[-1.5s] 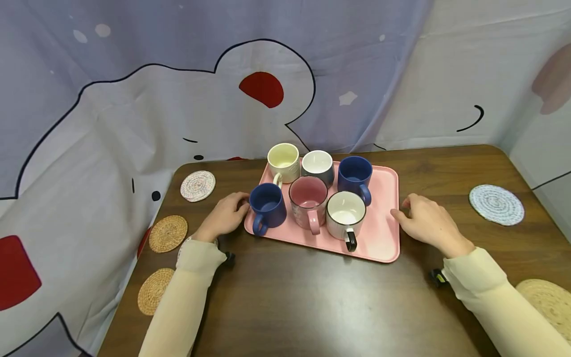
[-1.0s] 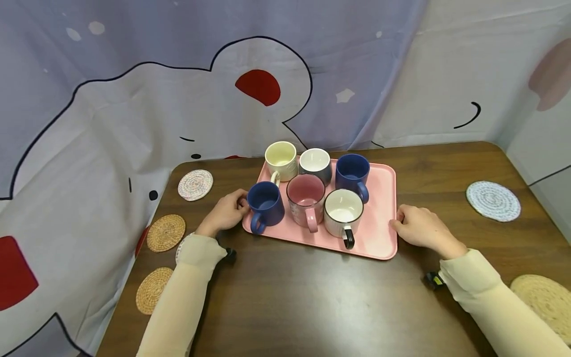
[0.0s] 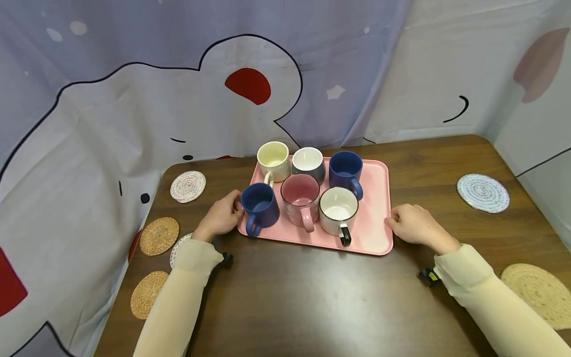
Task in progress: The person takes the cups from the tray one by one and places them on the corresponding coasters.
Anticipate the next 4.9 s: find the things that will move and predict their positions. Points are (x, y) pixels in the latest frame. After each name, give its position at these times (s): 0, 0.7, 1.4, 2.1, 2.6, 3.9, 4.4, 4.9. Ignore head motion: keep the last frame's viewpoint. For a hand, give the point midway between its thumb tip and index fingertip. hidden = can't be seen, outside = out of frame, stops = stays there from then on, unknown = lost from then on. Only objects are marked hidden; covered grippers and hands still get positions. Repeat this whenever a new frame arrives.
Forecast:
pink tray with mugs: (316, 204) (321, 210) (328, 223) (331, 231) stops
left hand: (243, 205) (244, 220) (246, 242) (248, 252) (248, 253) (251, 229) stops
right hand: (386, 223) (393, 224) (402, 234) (408, 242) (407, 242) (412, 222) (442, 184) (464, 190)

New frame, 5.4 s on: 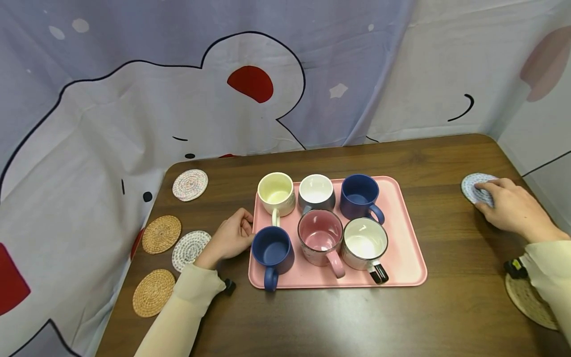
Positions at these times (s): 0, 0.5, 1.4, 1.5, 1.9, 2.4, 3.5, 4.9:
light blue woven coaster: (487, 192) (481, 191) (434, 175) (429, 173) (414, 169) (397, 165) (387, 164) (387, 165)
right hand: (470, 193) (465, 192) (420, 180) (415, 178) (402, 174) (387, 171) (380, 172) (415, 187)

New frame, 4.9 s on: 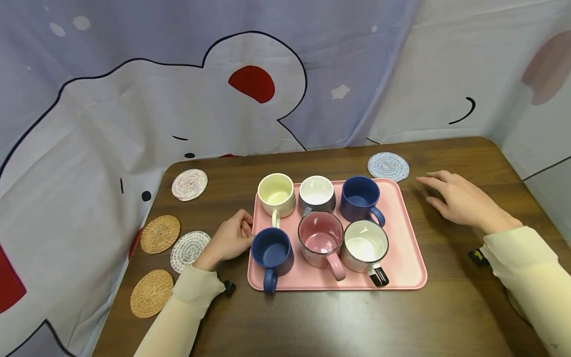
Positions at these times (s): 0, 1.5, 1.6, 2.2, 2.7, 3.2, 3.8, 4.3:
beige woven coaster: (519, 305) (534, 295) (533, 295) (511, 269) (470, 230) (446, 201) (435, 179) (433, 169)
right hand: (416, 189) (514, 277) (513, 278) (480, 251) (448, 223) (426, 197) (419, 177) (417, 170)

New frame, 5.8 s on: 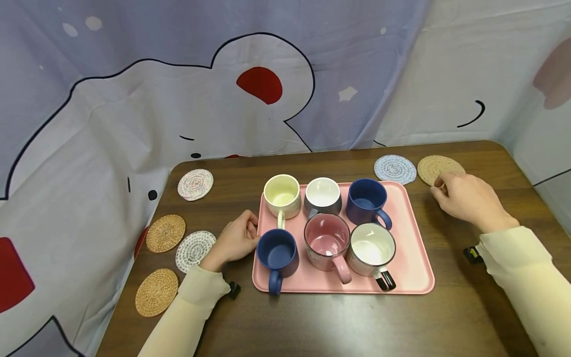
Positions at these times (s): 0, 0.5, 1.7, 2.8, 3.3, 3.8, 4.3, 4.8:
pink-speckled white coaster: (195, 184) (195, 184) (195, 184) (195, 184) (196, 185) (196, 185) (199, 184) (209, 182)
left hand: (256, 230) (257, 229) (257, 229) (220, 183) (206, 178) (204, 184) (204, 184) (214, 184)
right hand: (430, 188) (420, 221) (411, 237) stops

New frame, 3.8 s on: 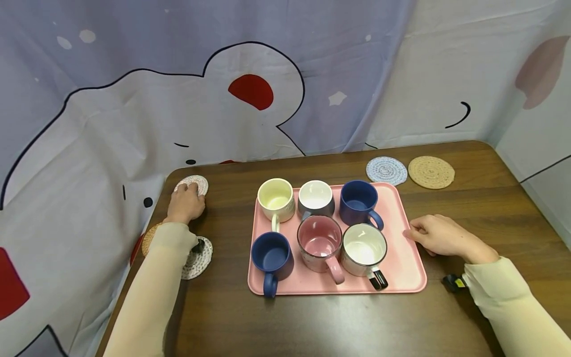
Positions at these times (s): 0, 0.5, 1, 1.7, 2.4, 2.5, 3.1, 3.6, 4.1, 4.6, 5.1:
pink-speckled white coaster: (191, 190) (194, 189) (204, 187) (230, 183) (256, 178) (257, 177) (265, 176) (271, 175) stops
left hand: (199, 189) (199, 190) (209, 189) (231, 186) (253, 185) (255, 185) (260, 186) (263, 186) (266, 186) (264, 186) (254, 192)

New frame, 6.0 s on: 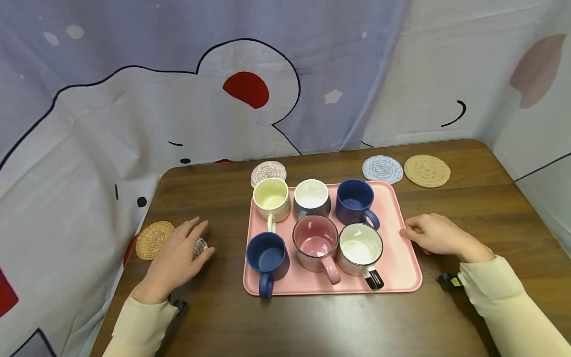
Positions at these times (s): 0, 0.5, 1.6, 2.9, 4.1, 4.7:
grey-speckled white coaster: (192, 254) (189, 257) (193, 251) (223, 205) (231, 182) (232, 181)
left hand: (210, 234) (203, 249) (204, 248) (228, 205) (237, 182) (238, 181)

